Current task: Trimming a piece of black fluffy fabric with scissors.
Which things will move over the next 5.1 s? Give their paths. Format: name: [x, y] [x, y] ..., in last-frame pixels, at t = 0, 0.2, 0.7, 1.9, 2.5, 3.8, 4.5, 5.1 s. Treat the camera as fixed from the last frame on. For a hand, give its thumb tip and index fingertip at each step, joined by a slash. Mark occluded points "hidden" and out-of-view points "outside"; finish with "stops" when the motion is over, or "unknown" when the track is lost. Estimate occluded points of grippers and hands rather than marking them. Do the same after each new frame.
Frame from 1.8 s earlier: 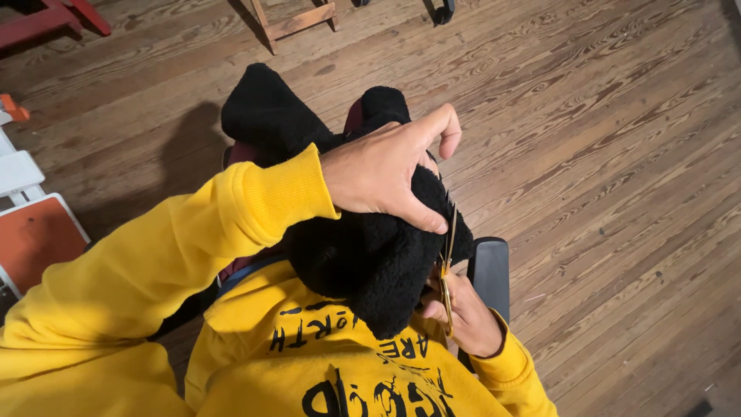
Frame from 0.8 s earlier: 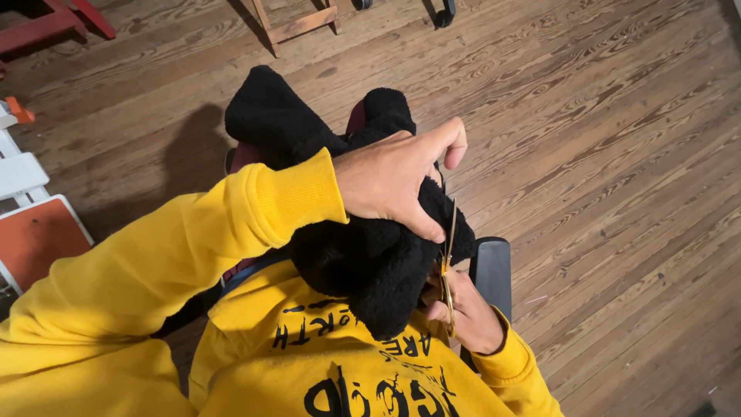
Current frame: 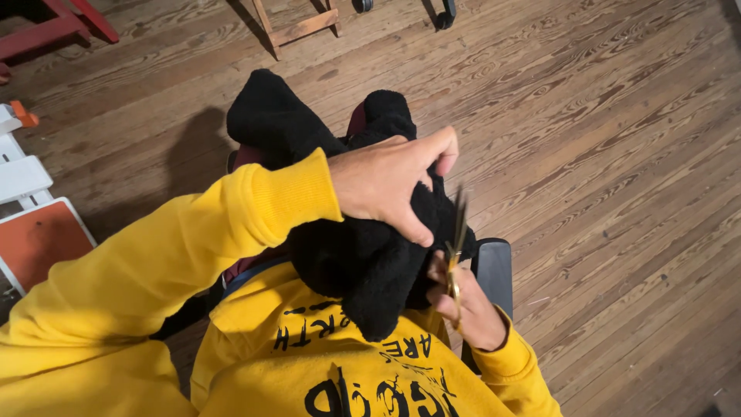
black fluffy fabric: [373, 239] [371, 242] [369, 216] [350, 224] [333, 277] [348, 189] [348, 233] [358, 215]
gold-handled scissors: [454, 255] [517, 244] [591, 238] [532, 290] [519, 274] [491, 301] [496, 297] [525, 253]
left hand: [429, 242]/[437, 169] [412, 245]/[418, 174] [386, 256]/[402, 176] [358, 175]/[363, 159] [391, 235]/[414, 214] [348, 210]/[316, 169] [361, 242]/[364, 221] [389, 243]/[373, 180]
right hand: [437, 300]/[435, 282] [456, 287]/[461, 272] [491, 222]/[538, 222] [426, 290]/[477, 258] [395, 294]/[452, 262] [375, 256]/[444, 245] [382, 284]/[440, 258] [412, 243]/[466, 236]

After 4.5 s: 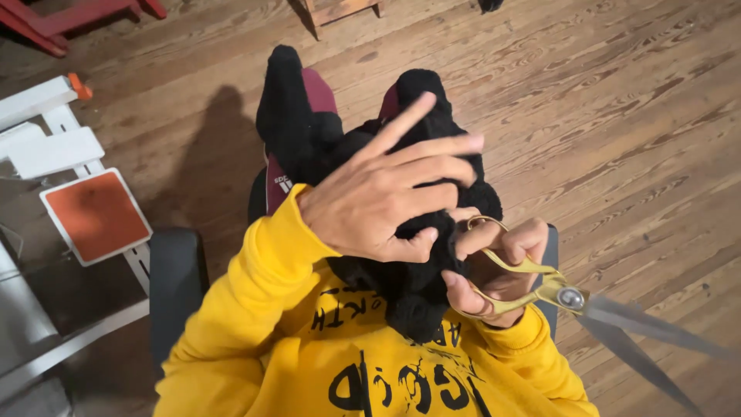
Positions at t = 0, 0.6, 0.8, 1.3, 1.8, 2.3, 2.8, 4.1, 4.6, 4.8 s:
black fluffy fabric: [417, 222] [425, 204] [431, 194] [458, 193] [437, 216] [448, 195] [481, 198] [584, 273] [582, 297] [582, 301]
gold-handled scissors: [570, 298] [603, 255] [580, 237] [483, 259] [479, 244] [486, 235] [511, 243] [551, 313] [551, 337] [543, 339]
left hand: [434, 232]/[441, 211] [462, 235]/[450, 170] [465, 229]/[457, 152] [488, 226]/[488, 148] [491, 206]/[492, 137] [501, 196]/[514, 128] [534, 203]/[548, 142] [625, 287]/[658, 243] [615, 318]/[657, 270] [614, 324]/[657, 277]
right hand: [444, 275]/[508, 254] [477, 236]/[533, 233] [527, 255]/[530, 234] [472, 305]/[451, 276] [468, 286]/[454, 255] [479, 278]/[460, 240] [504, 282]/[465, 228] [537, 341]/[516, 284] [549, 370]/[506, 310] [536, 372]/[500, 328]

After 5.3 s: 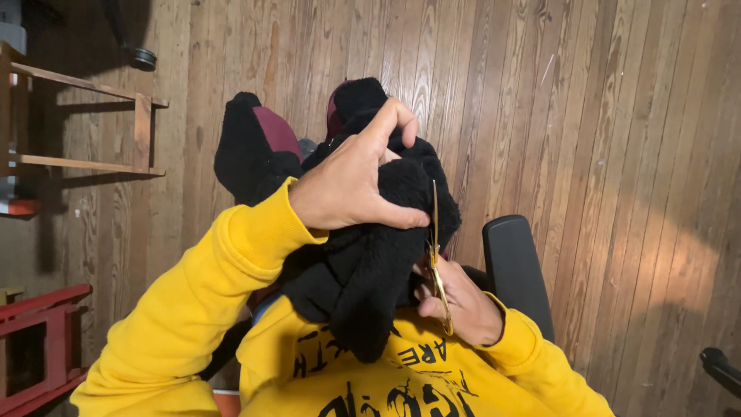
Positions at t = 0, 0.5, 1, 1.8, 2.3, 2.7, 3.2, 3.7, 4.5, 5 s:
black fluffy fabric: [366, 241] [362, 241] [360, 246] [363, 252] [352, 250] [349, 268] [350, 266] [362, 262] stops
gold-handled scissors: [434, 249] [432, 249] [433, 252] [567, 226] [554, 265] [544, 265] [451, 259] [440, 263] stops
left hand: [423, 221]/[409, 142] [420, 227]/[406, 148] [424, 239]/[417, 159] [426, 243]/[428, 159] [382, 223]/[387, 206] [412, 246]/[400, 197] [411, 244]/[397, 169] [420, 247]/[412, 166] [423, 240]/[408, 160] [422, 241]/[406, 172]
right hand: [426, 308]/[408, 264] [423, 308]/[407, 271] [427, 315]/[403, 264] [500, 270]/[516, 219] [419, 268]/[489, 237] [410, 254]/[477, 231] [444, 319]/[438, 281] [430, 324]/[425, 284] [421, 319]/[409, 248] [446, 320]/[422, 288]

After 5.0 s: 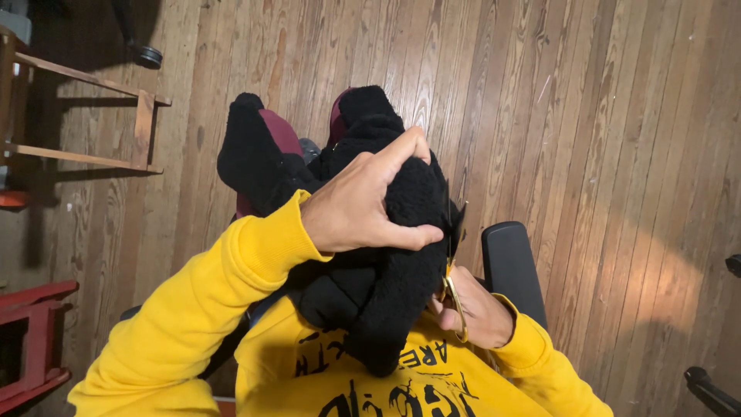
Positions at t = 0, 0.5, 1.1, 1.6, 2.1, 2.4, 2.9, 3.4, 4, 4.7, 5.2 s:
black fluffy fabric: [379, 259] [378, 259] [375, 257] [374, 259] [374, 264] [372, 266] [376, 270] [375, 271] [372, 275] [373, 277] [379, 283]
gold-handled scissors: [448, 266] [449, 263] [446, 264] [443, 265] [442, 268] [440, 266] [440, 269] [439, 269] [440, 264] [442, 262] [570, 249]
left hand: [436, 239]/[424, 172] [436, 240]/[427, 169] [431, 239]/[423, 164] [429, 241]/[423, 166] [430, 248]/[427, 170] [428, 251]/[425, 175] [430, 257]/[431, 181] [431, 260]/[429, 185] [429, 264]/[431, 189] [431, 270]/[433, 195] [436, 277]/[426, 207]
right hand: [453, 320]/[426, 290] [443, 323]/[416, 260] [440, 323]/[409, 265] [427, 319]/[407, 267] [440, 330]/[408, 279] [427, 317]/[409, 287] [434, 328]/[403, 283] [425, 320]/[398, 270] [421, 313]/[405, 264] [427, 315]/[399, 264] [477, 288]/[514, 233]

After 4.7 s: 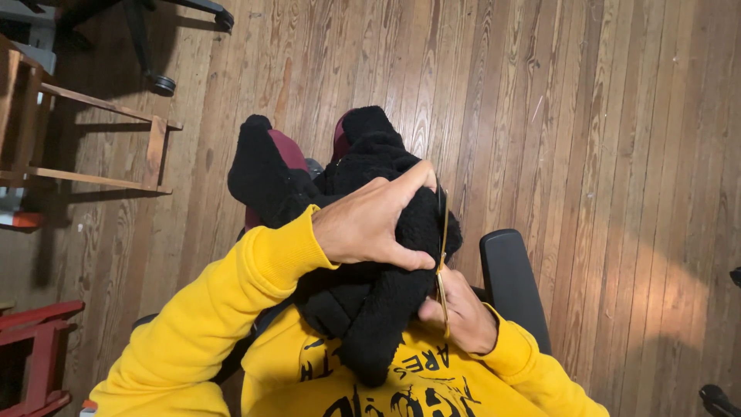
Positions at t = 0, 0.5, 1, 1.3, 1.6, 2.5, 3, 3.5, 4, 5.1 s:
black fluffy fabric: [376, 273] [381, 277] [373, 252] [374, 266] [376, 244] [380, 283] [376, 277] stops
gold-handled scissors: [441, 263] [557, 244] [553, 317] [557, 332] [545, 318] [463, 285] [455, 280] [457, 278] [456, 276] [450, 274]
left hand: [430, 265]/[430, 197] [434, 270]/[423, 206] [356, 216]/[359, 191] [373, 233]/[368, 216] [410, 283]/[395, 230] [439, 265]/[426, 205] [432, 262]/[421, 203] [441, 241]/[424, 163] [442, 252]/[437, 167] [439, 260]/[438, 183]
right hand: [427, 311]/[401, 268] [473, 281]/[506, 232] [434, 273]/[504, 262] [428, 303]/[496, 285] [426, 299]/[489, 280] [454, 345]/[425, 283] [440, 336]/[417, 280] [434, 327]/[417, 264] [446, 337]/[409, 261] [434, 324]/[412, 280]

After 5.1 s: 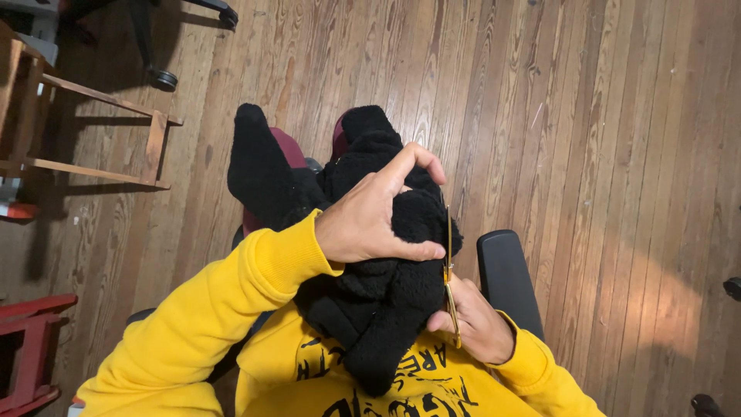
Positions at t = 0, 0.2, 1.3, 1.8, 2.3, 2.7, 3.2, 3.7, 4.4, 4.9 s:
black fluffy fabric: [380, 271] [380, 275] [380, 279] [384, 281] [384, 256] [414, 263] [415, 244] [398, 289] [390, 286] [390, 287]
gold-handled scissors: [448, 272] [449, 270] [449, 267] [545, 253] [554, 324] [579, 351] [498, 279] [477, 287] [468, 290] [464, 283]
left hand: [439, 257]/[439, 180] [442, 264]/[443, 188] [436, 270]/[444, 193] [442, 272]/[441, 210] [372, 212]/[382, 200] [459, 298]/[448, 252] [459, 276]/[438, 212] [465, 271]/[449, 211] [455, 264]/[442, 204] [453, 268]/[443, 205]
right hand: [432, 321]/[410, 278] [439, 330]/[411, 286] [435, 316]/[415, 270] [447, 286]/[494, 240] [440, 286]/[508, 270] [449, 331]/[514, 303] [492, 355]/[472, 294] [464, 356]/[437, 297] [457, 345]/[423, 298] [454, 347]/[423, 288]

